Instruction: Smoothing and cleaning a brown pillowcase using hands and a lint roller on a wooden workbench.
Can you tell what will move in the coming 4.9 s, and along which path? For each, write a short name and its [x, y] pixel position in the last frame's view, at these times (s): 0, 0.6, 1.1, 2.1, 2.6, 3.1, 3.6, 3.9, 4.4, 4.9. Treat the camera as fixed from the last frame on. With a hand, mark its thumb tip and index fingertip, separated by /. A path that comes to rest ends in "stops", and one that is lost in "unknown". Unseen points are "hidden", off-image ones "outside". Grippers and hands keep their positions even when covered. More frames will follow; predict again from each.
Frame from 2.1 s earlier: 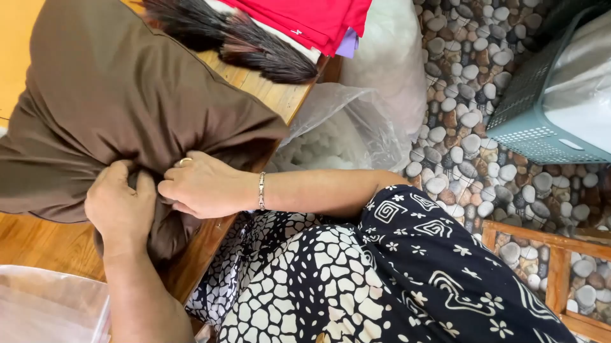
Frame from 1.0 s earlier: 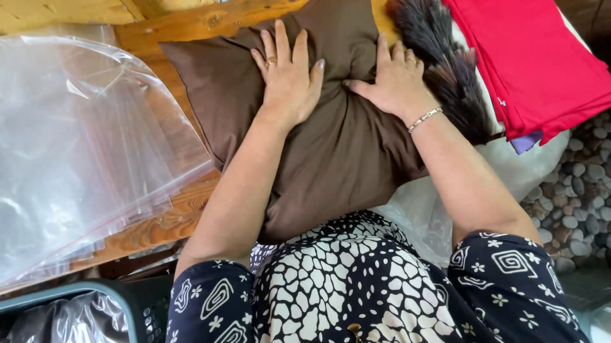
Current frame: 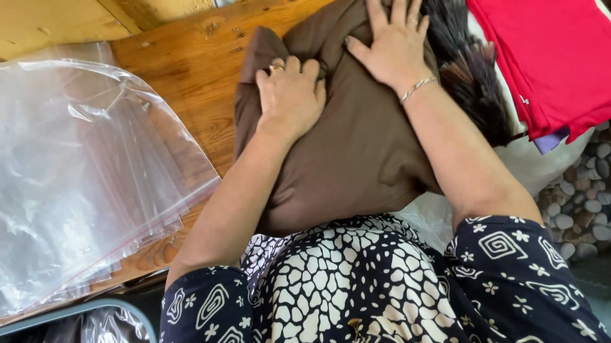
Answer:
brown pillow: [339, 119] [337, 118] [335, 108] [337, 115] [345, 131] [335, 128] [359, 110] [353, 99] [351, 102] [351, 108]
dark feather duster: [468, 65] [468, 65] [466, 58] [464, 46] [406, 74] [439, 60] [472, 47] [357, 119] [415, 93] [385, 72]
left hand: [320, 79]/[308, 67] [328, 80]/[313, 49] [294, 52]/[278, 13] [328, 90]/[297, 45] [283, 66]/[270, 82] [281, 69]/[265, 68] [324, 82]/[295, 42] [314, 85]/[280, 52] [360, 106]/[324, 61] [362, 131]/[338, 76]
right hand: [346, 43]/outside [359, 44]/[362, 26] unknown

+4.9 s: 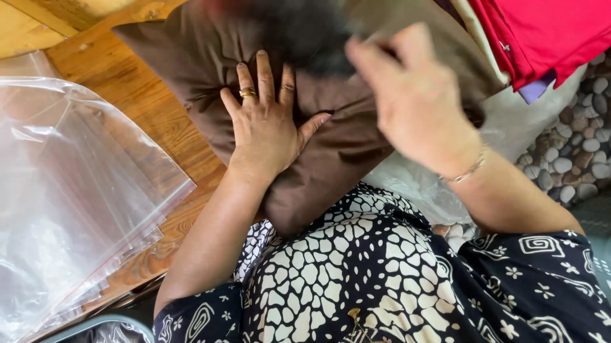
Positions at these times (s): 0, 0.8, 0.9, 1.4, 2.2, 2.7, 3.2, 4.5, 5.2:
brown pillow: [310, 91] [313, 83] [319, 83] [319, 95] [315, 114] [314, 114] [315, 104] [291, 109] [293, 114]
dark feather duster: [329, 48] [337, 11] outside [396, 10] [383, 8] [358, 14] outside [424, 15] [424, 15]
left hand: [326, 114]/[291, 58] [322, 115]/[286, 58] [308, 99]/[276, 53] [254, 87]/[244, 94] [278, 62]/[250, 29] [277, 64]/[246, 33] [262, 20]/[251, 1] [297, 51]/[281, 11] [305, 55]/[285, 16]
right hand: [389, 71]/[359, 44] [376, 37]/[358, 22] [430, 5]/outside [448, 25]/outside [412, 32]/[396, 13] [401, 39]/[378, 9] outside [312, 19]/outside outside

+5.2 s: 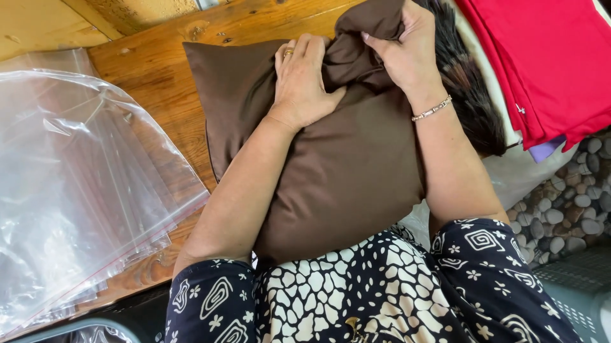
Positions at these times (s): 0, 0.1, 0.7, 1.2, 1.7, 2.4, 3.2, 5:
brown pillow: [320, 143] [320, 142] [315, 140] [324, 135] [341, 137] [341, 140] [320, 132] [302, 115]
left hand: [339, 91]/[327, 55] [342, 71]/[335, 41] [330, 70]/[330, 48] [314, 73]/[285, 56] [260, 99]/[200, 69] [320, 126]/[317, 107] [351, 80]/[312, 37] [316, 83]/[288, 29]
right hand: [360, 36]/[374, 30] [351, 48]/[380, 37] [342, 51]/[369, 51] [406, 125]/[427, 114] [376, 54]/[406, 35] [336, 81]/[348, 42] unknown

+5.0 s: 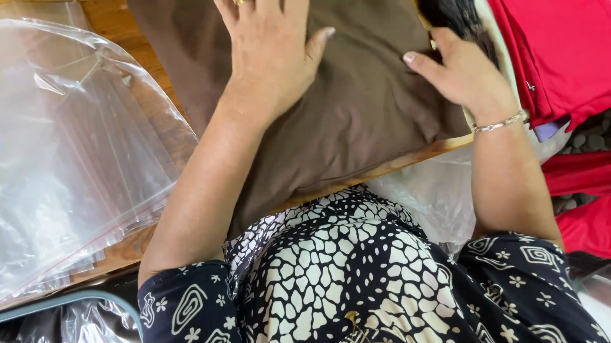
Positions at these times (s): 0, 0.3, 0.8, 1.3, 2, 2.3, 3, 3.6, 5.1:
brown pillow: [315, 81] [283, 88] [287, 84] [313, 77] [314, 83] [318, 83] [322, 99] [328, 97] [311, 83]
left hand: [334, 43]/outside [333, 114]/[322, 59] [337, 111]/[331, 68] [325, 101]/[298, 67] [325, 99]/[290, 73] [350, 134]/[337, 80] [325, 76]/[303, 51] [325, 82]/[319, 68] [294, 46]/outside
right hand: [411, 49]/[435, 50] [335, 122]/[341, 86] [350, 114]/[345, 91] [423, 81]/[436, 58] [405, 83]/[414, 60] [359, 91]/[353, 51] [377, 83]/[379, 40] [355, 12]/outside unknown

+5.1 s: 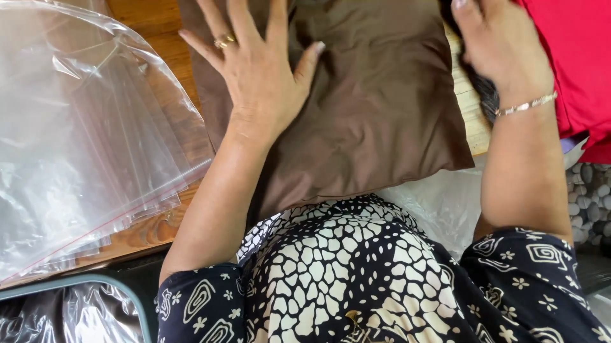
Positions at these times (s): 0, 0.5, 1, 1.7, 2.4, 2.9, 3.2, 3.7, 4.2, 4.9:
brown pillow: [329, 86] [316, 88] [306, 79] [312, 73] [314, 99] [310, 104] [312, 93] [337, 91] [339, 75] [325, 107]
dark feather duster: [477, 76] [477, 76] [477, 76] [477, 76] [477, 76] [477, 76] [484, 44] [364, 100] [438, 45] [437, 136]
left hand: [316, 47]/outside [334, 75]/[306, 27] [355, 128]/[339, 75] [348, 125]/[350, 90] [366, 134]/[322, 71] [271, 120]/[268, 107] [359, 106]/[333, 51] [332, 91]/[305, 51] [351, 91]/[314, 62] [365, 161]/[353, 157]

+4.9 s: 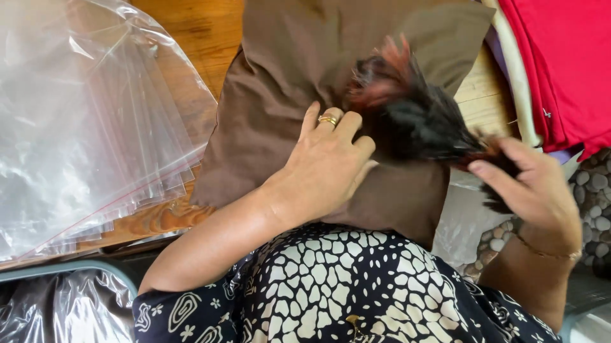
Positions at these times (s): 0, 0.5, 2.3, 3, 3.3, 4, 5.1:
brown pillow: [334, 105] [332, 111] [361, 71] [352, 72] [353, 74] [351, 76] [345, 59]
dark feather duster: [439, 133] [372, 35] hidden [482, 45] [497, 42] [485, 51] [487, 76]
left hand: [370, 157]/[358, 154] [397, 159]/[400, 107] [320, 64]/[295, 22] [348, 91]/[333, 61] [372, 130]/[367, 104] [374, 127]/[348, 57] [360, 134]/[360, 127]
right hand: [474, 166]/[477, 157] [420, 51]/[396, 46] unknown

